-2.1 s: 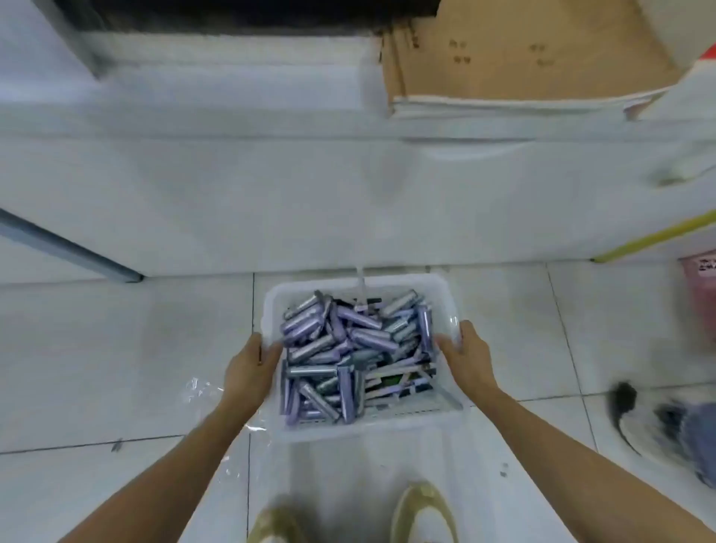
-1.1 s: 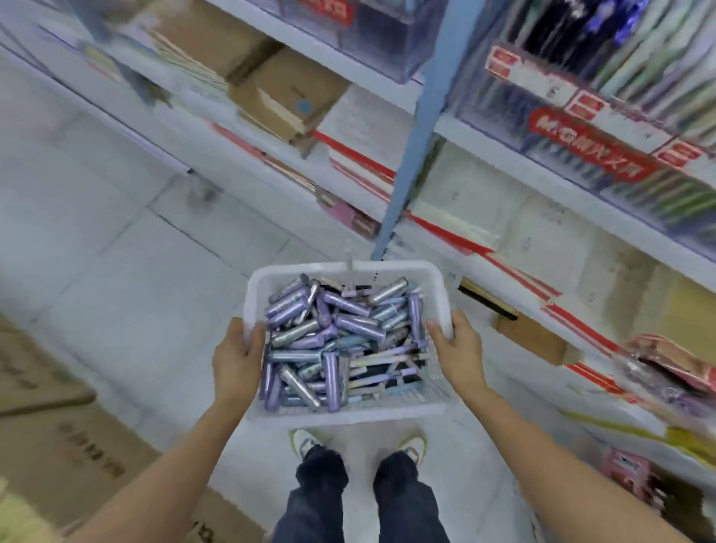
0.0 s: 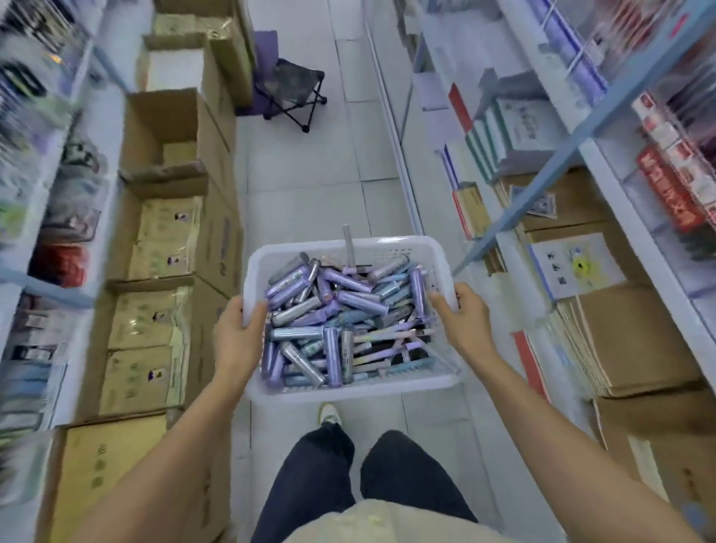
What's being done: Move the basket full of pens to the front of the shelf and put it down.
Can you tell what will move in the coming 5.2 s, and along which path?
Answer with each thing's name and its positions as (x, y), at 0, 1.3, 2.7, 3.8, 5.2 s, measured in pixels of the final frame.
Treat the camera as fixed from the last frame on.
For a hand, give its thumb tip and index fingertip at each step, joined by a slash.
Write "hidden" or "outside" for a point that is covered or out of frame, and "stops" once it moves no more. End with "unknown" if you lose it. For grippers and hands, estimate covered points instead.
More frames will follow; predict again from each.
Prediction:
white plastic basket of pens: (349, 318) outside outside outside (369, 92)
left hand: (264, 298)/(260, 314) outside outside outside (372, 72)/(368, 71)
right hand: (431, 292)/(438, 300) outside outside outside (377, 106)/(374, 109)

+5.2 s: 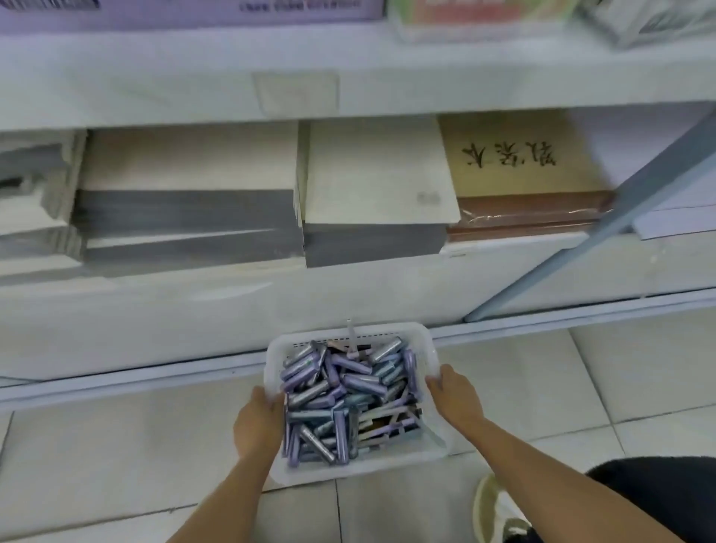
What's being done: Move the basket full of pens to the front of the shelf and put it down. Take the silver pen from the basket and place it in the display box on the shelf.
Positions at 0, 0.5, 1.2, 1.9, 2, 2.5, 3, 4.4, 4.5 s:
purple pen tube: hidden hidden hidden hidden hidden (342, 385) (339, 301) outside outside
silver pen tube: hidden hidden hidden (310, 398) (295, 398) (301, 390) (276, 330) hidden outside
left hand: (277, 392)/(268, 404) (294, 390)/(280, 375) (322, 379)/(323, 387) (325, 383)/(333, 390) (310, 384)/(315, 390) (325, 381)/(324, 388) (303, 302)/(314, 302) unknown
right hand: (429, 375)/(438, 384) (422, 356)/(432, 344) (379, 375)/(382, 381) (327, 409)/(329, 409) (338, 399)/(348, 403) (339, 397)/(343, 393) (346, 295)/(339, 292) unknown

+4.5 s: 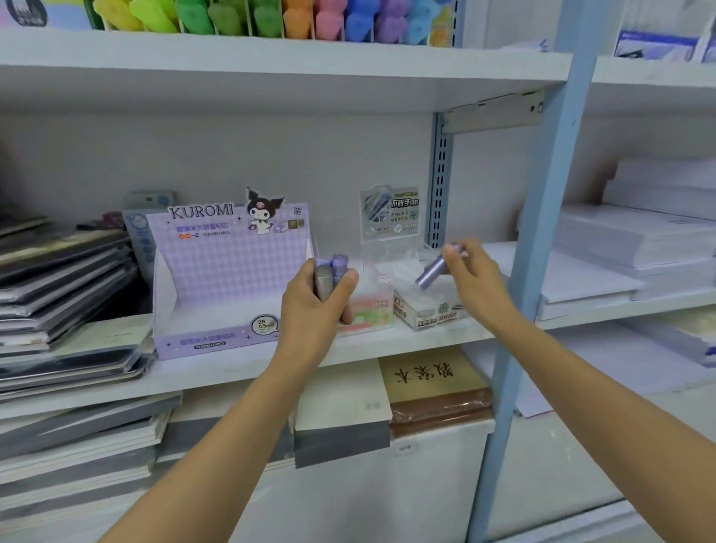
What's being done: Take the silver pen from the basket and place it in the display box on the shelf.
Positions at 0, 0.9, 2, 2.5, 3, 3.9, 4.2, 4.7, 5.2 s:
purple pen tube: (437, 268) (406, 275) (388, 244) (379, 248) hidden hidden hidden hidden hidden
purple pen tube: (340, 273) (346, 235) (349, 233) (341, 233) (341, 235) (369, 253) (388, 260) (408, 214) (384, 253)
purple pen tube: (323, 263) (331, 224) (335, 212) (329, 215) (328, 219) (357, 239) (377, 252) (347, 248) (341, 250)
silver pen tube: (324, 283) (330, 245) (333, 243) (325, 246) (325, 247) (347, 265) (361, 272) (331, 259) (325, 263)
left hand: (351, 270)/(341, 277) (357, 226)/(353, 231) (361, 218)/(360, 224) (351, 224)/(352, 224) (351, 226)/(351, 224) (378, 241)/(378, 240) (395, 247)/(401, 251) (357, 234)/(369, 234) (350, 237)/(360, 238)
right hand: (446, 245)/(442, 256) (407, 261)/(408, 265) (388, 235)/(384, 230) (371, 246)/(380, 244) (378, 249)/(374, 244) (402, 270)/(391, 256) (399, 238)/(390, 225) (423, 205)/(419, 193) (390, 247)/(379, 240)

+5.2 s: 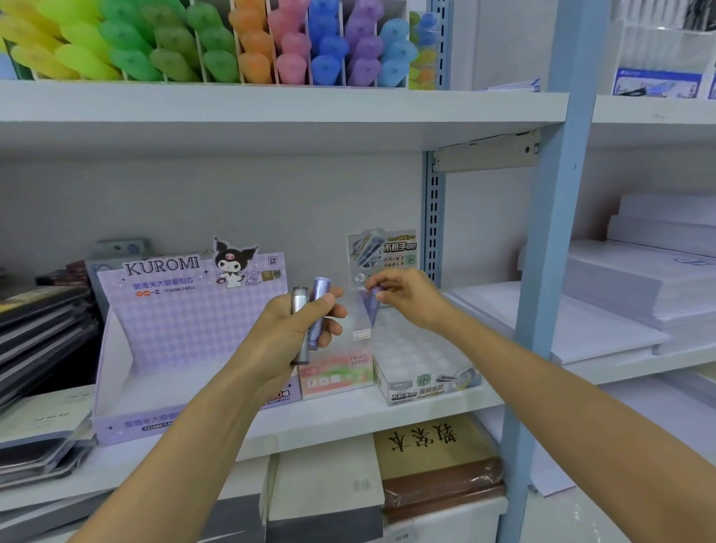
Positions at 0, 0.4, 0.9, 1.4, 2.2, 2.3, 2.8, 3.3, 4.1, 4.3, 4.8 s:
purple pen tube: (318, 310) (318, 312) (336, 311) (352, 283) (386, 280) (384, 293) (378, 318) stops
silver pen tube: (300, 324) (302, 324) (316, 321) (283, 309) (314, 324) (314, 317) (321, 318) (339, 316) (420, 309) (405, 291) (384, 304)
left hand: (329, 294)/(341, 293) (331, 296)/(343, 293) (352, 301)/(360, 298) (325, 285)/(327, 279) (313, 291)/(338, 307) (314, 282)/(338, 304) (333, 311)/(338, 310) (352, 318)/(359, 318) (405, 396)/(414, 376) (406, 396)/(411, 382) (397, 406)/(406, 382)
right hand: (379, 295)/(367, 287) (366, 302)/(362, 295) (360, 270)/(344, 264) (379, 299)/(372, 294) (398, 263)/(391, 250) (392, 278)/(385, 265) (374, 307)/(366, 290) (383, 274)/(372, 262) (430, 294)/(423, 282) (414, 281)/(407, 269) (389, 295)/(379, 287)

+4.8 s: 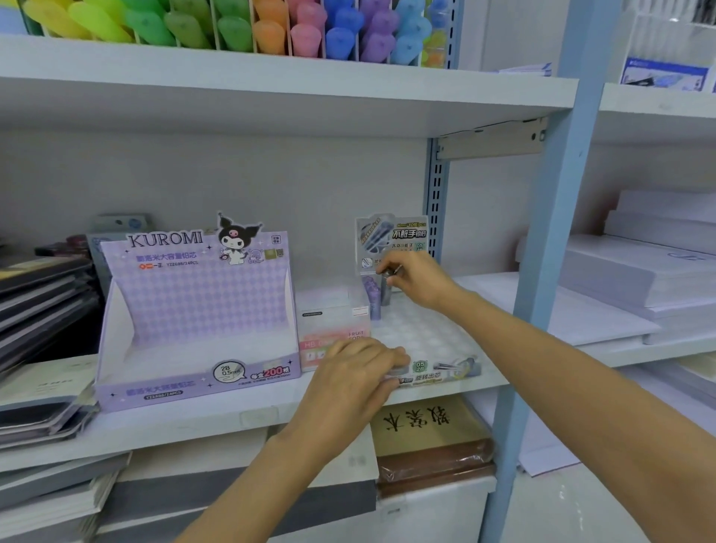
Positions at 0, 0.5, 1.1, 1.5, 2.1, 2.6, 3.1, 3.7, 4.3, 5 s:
blue pen tube: hidden hidden hidden hidden hidden hidden outside outside (411, 476) (429, 301)
blue pen tube: hidden hidden hidden hidden hidden hidden hidden outside (376, 524) (373, 354)
silver pen tube: hidden hidden hidden hidden hidden outside outside outside (355, 528) (351, 347)
left hand: (396, 383)/(405, 361) (399, 380)/(409, 357) outside outside outside outside outside outside (408, 517)/(386, 524) (396, 337)/(386, 351)
right hand: (390, 279)/(380, 271) (390, 282)/(385, 269) outside outside outside outside outside outside (397, 478)/(376, 492) (438, 287)/(440, 270)

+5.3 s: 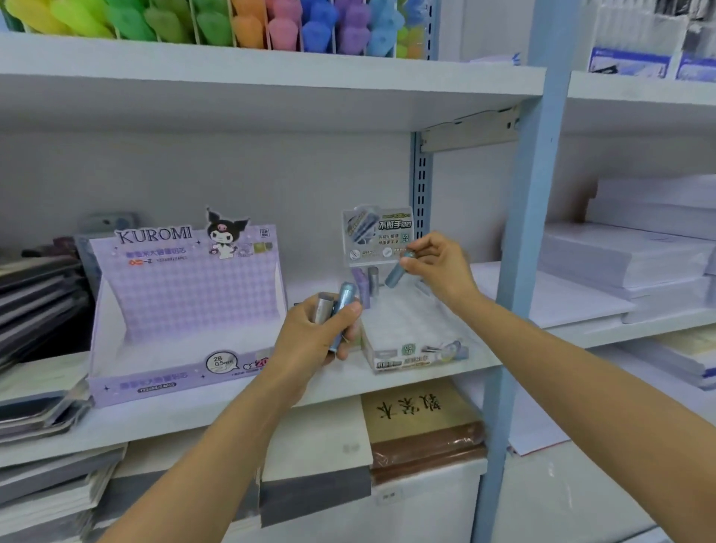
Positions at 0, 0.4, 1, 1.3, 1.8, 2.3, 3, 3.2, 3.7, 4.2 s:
blue pen tube: (399, 270) (392, 279) (390, 280) (390, 281) (390, 282) (390, 282) (390, 282) (390, 282) hidden hidden
blue pen tube: (341, 313) (342, 313) (342, 309) (352, 309) (380, 272) (399, 269) (395, 286) stops
silver pen tube: hidden hidden hidden hidden (343, 312) (343, 310) (341, 312) (344, 311) (355, 289) (394, 328)
silver pen tube: (322, 311) (324, 313) (324, 309) (333, 309) (331, 307) (331, 310) (318, 317) (319, 318) (305, 308) (343, 310)
left hand: (358, 300)/(355, 310) (358, 307)/(352, 312) (362, 309)/(344, 308) (370, 308)/(355, 307) (363, 303)/(371, 292) (358, 297)/(361, 298) (349, 315)/(349, 314) (352, 313)/(353, 318) (342, 301)/(342, 297) (379, 303)/(380, 306)
right hand: (402, 263)/(409, 253) (391, 272)/(392, 262) (393, 270)/(391, 266) (368, 269)/(369, 273) (398, 251)/(391, 240) (407, 250)/(405, 241) (395, 277)/(395, 273) (383, 259)/(378, 256) (379, 282)/(377, 279) (376, 293)/(361, 285)

